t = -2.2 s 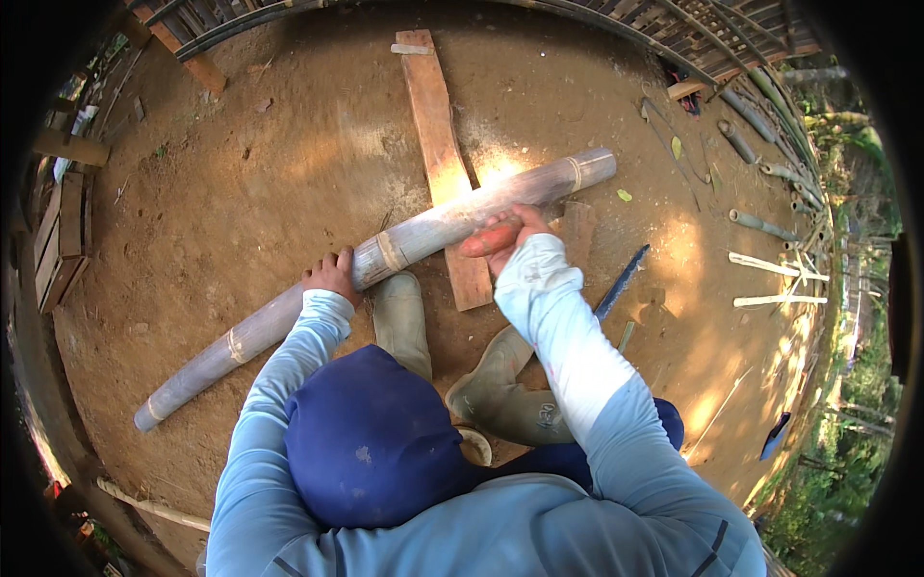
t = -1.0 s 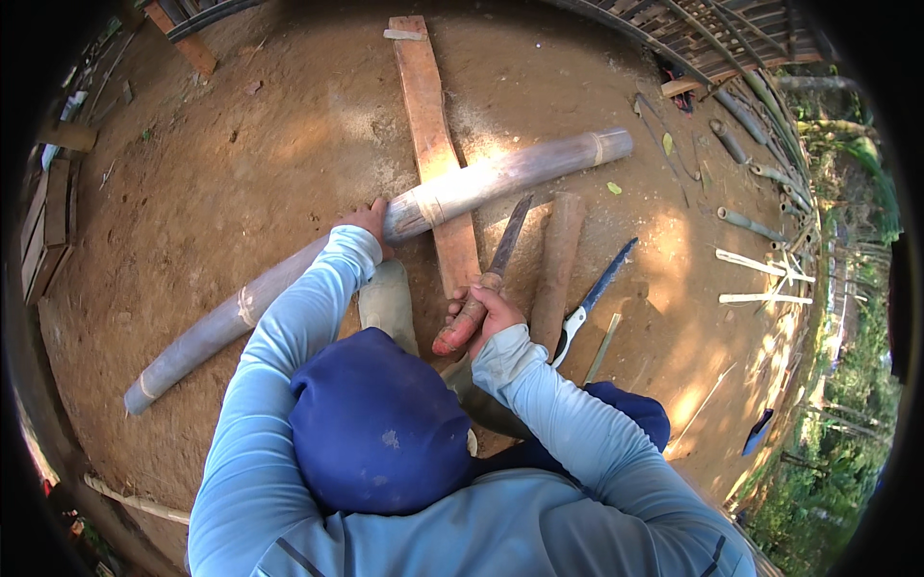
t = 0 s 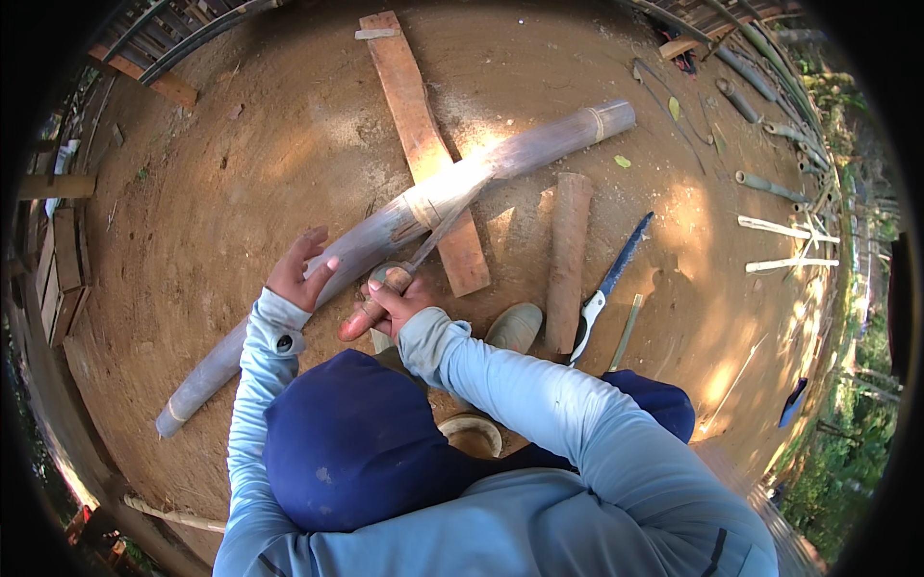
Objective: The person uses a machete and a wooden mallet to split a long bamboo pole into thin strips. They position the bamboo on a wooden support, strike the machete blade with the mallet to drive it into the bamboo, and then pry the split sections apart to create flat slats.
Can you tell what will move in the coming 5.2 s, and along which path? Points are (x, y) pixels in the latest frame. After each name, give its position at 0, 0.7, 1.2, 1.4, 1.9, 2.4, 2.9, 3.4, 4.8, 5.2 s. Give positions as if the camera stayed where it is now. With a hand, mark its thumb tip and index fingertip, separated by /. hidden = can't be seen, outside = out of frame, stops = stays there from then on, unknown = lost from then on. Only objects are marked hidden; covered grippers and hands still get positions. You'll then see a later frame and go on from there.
long thick bamboo pole: (404, 218) (404, 218) (404, 218) (404, 218) (404, 218) (404, 218) (410, 207) (397, 201) (329, 272) (309, 285)
machete with reddish wooden handle: (413, 264) (407, 257) (413, 257) (414, 260) (423, 253) (416, 265) (495, 280) (474, 265) (418, 266) (383, 283)
left hand: (339, 272)/(322, 234) (374, 310)/(373, 262) (368, 307)/(365, 270) (368, 312)/(366, 273) (374, 308)/(376, 269) (385, 314)/(379, 281) (387, 268)/(368, 202) (356, 264)/(345, 209) (286, 333)/(272, 289) (271, 337)/(260, 298)
right hand: (371, 282)/(382, 273) (367, 269)/(372, 270) (476, 261)/(488, 257) (464, 255)/(469, 257) (402, 254)/(395, 285) (381, 280)/(390, 295) (468, 278)/(468, 287) (442, 273)/(443, 285) (383, 275)/(393, 293) (349, 294)/(361, 311)

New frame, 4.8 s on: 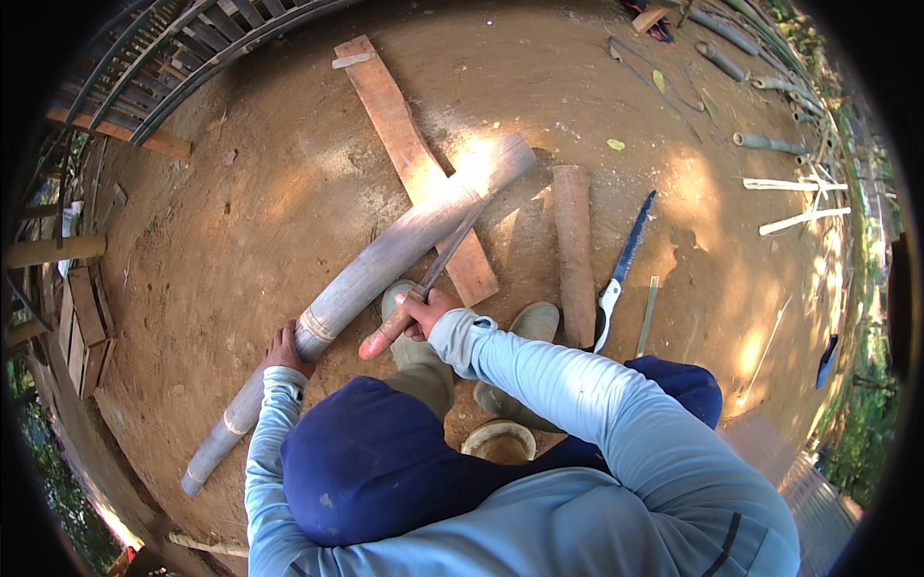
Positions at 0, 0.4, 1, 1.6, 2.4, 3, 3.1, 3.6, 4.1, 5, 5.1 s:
long thick bamboo pole: (346, 297) (328, 312) (335, 309) (335, 310) (332, 308) (349, 299) stops
machete with reddish wooden handle: (429, 281) (397, 302) (407, 290) (412, 298) (409, 295) (421, 299) (424, 301) (435, 308) (436, 306) (422, 298) (421, 296)
left hand: (312, 360)/(293, 320) (298, 365)/(283, 330) (316, 359)/(293, 322) (322, 360)/(295, 322) (370, 352)/(357, 315) (357, 320)/(335, 273) (359, 324)/(337, 277) (362, 323)/(339, 282) (363, 324)/(340, 283) (357, 325)/(342, 275) (357, 325)/(342, 274)
right hand: (396, 294)/(409, 310) (366, 317)/(379, 332) (373, 304)/(387, 319) (379, 315)/(392, 327) (378, 305)/(389, 322) (391, 319)/(400, 329) (396, 322)/(405, 331) (407, 327)/(414, 335) (407, 326)/(415, 334) (389, 317)/(402, 330) (388, 314)/(402, 329)

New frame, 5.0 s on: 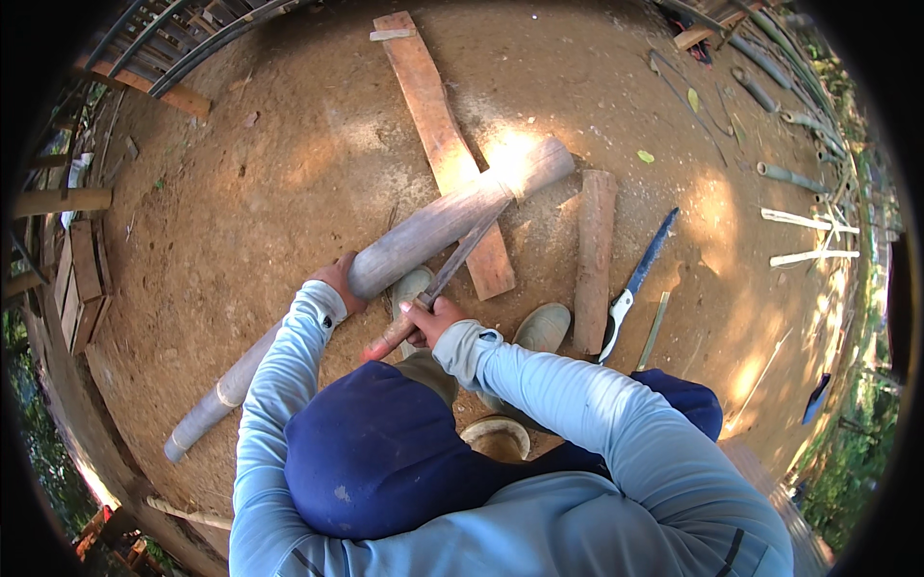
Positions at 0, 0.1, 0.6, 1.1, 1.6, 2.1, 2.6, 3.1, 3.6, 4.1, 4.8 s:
long thick bamboo pole: (362, 277) (361, 277) (345, 286) stops
machete with reddish wooden handle: (436, 286) (435, 284) (429, 281) (415, 278) (411, 281) (409, 272) (404, 265) (405, 265) (403, 264) (404, 258) (406, 257)
wooden log mallet: (595, 261) (595, 261) (595, 261) (595, 261) (595, 261) (595, 261) (595, 261) (596, 245) (592, 246) (599, 247) (660, 173)
left hand: (364, 306)/(354, 253) (365, 307)/(354, 253) (378, 329)/(365, 292) (389, 333)/(375, 313) (389, 327)/(369, 315) (383, 322)/(362, 305) (380, 315)/(361, 300) (377, 310)/(360, 302) (374, 305)/(357, 299) (371, 298)/(357, 295) (371, 296)/(358, 294)
right hand: (401, 302)/(411, 316) (400, 300)/(411, 316) (393, 293)/(404, 309) (381, 287)/(389, 306) (400, 307)/(413, 303) (504, 285)/(515, 275) (523, 288)/(534, 277) (572, 296)/(610, 273) (567, 310)/(608, 282) (580, 308)/(611, 291) (550, 286)/(598, 234)

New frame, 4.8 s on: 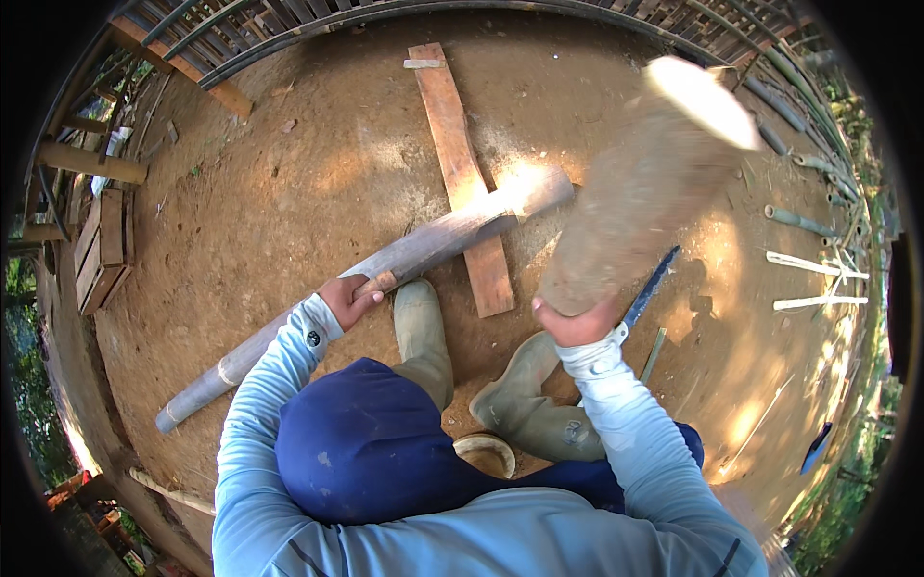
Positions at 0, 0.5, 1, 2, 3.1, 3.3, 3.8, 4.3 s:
machete with reddish wooden handle: (414, 265) (413, 269) (415, 268) (413, 269) (420, 278) (421, 279) (449, 288) (490, 279)
wooden log mallet: (638, 195) (617, 174) (552, 210) (743, 230) (608, 268) (604, 268) (622, 287) (622, 287)
left hand: (378, 296)/(367, 294) (381, 300)/(367, 297) (381, 297)/(368, 293) (377, 298)/(365, 294) (385, 323)/(374, 303) (386, 326)/(382, 309) (424, 329)/(422, 321) (364, 315)/(346, 263)
right hand: (541, 301)/(589, 256) (556, 293)/(599, 247) (542, 310)/(573, 269) (659, 273)/(702, 220) (579, 300)/(609, 301) (582, 301)/(622, 300) (414, 313)/(409, 317) (466, 305)/(464, 308)

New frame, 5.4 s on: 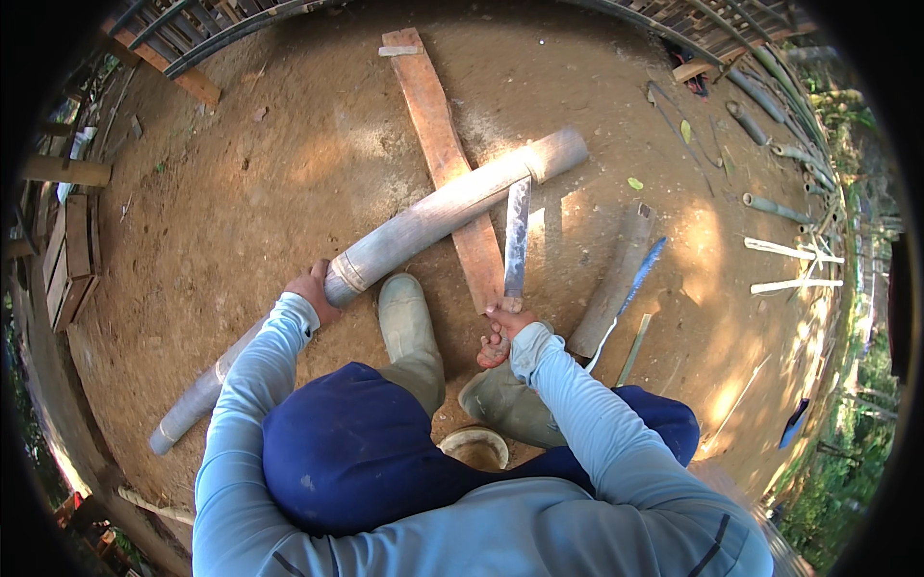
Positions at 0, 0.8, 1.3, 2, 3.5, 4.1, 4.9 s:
machete with reddish wooden handle: (514, 277) (536, 275) (490, 262) (466, 236) (464, 235) (461, 235) (445, 249)
wooden log mallet: (615, 281) (615, 281) (615, 281) (613, 274) (717, 206) (652, 156) (591, 213)
left hand: (335, 312)/(324, 264) (340, 312)/(323, 267) (372, 298)/(346, 242) (429, 287)/(419, 257) (433, 283)/(421, 259) (434, 284)/(422, 268) (431, 299)/(418, 287)
right hand: (487, 310)/(490, 308) (539, 298)/(536, 301) (471, 276)/(469, 281) (594, 303)/(634, 302) (640, 216)/(680, 224) (599, 248)/(645, 221) (558, 271)/(584, 254)

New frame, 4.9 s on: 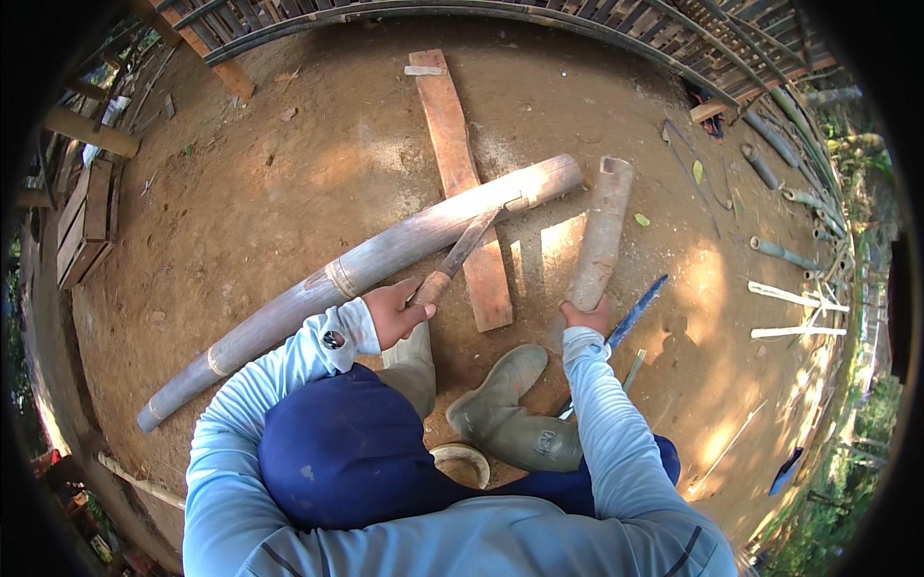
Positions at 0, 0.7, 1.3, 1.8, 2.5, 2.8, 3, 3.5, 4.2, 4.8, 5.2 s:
machete with reddish wooden handle: (452, 263) (488, 294) (500, 298) (512, 291) (523, 296) (512, 297) (507, 293) (505, 289) (513, 294) (491, 280) (477, 268)
wooden log mallet: (599, 245) (608, 269) stops
left hand: (432, 309)/(423, 296) (446, 347)/(448, 324) (338, 311)/(323, 269) (330, 310)/(322, 266) (334, 309)/(324, 267) (335, 310)/(322, 268) (333, 308)/(322, 264) (331, 308)/(322, 263) (336, 307)/(321, 268) (330, 301)/(322, 268) (331, 301)/(322, 266)
right hand: (562, 300)/(590, 286) (482, 328)/(464, 332) (472, 332)/(486, 329) (492, 332)/(502, 326) (512, 337)/(516, 334) (512, 322)/(501, 319) (488, 322)/(486, 320) (484, 321)/(489, 322) (511, 324)/(502, 317) (473, 295)/(473, 288) (458, 270)/(461, 278)

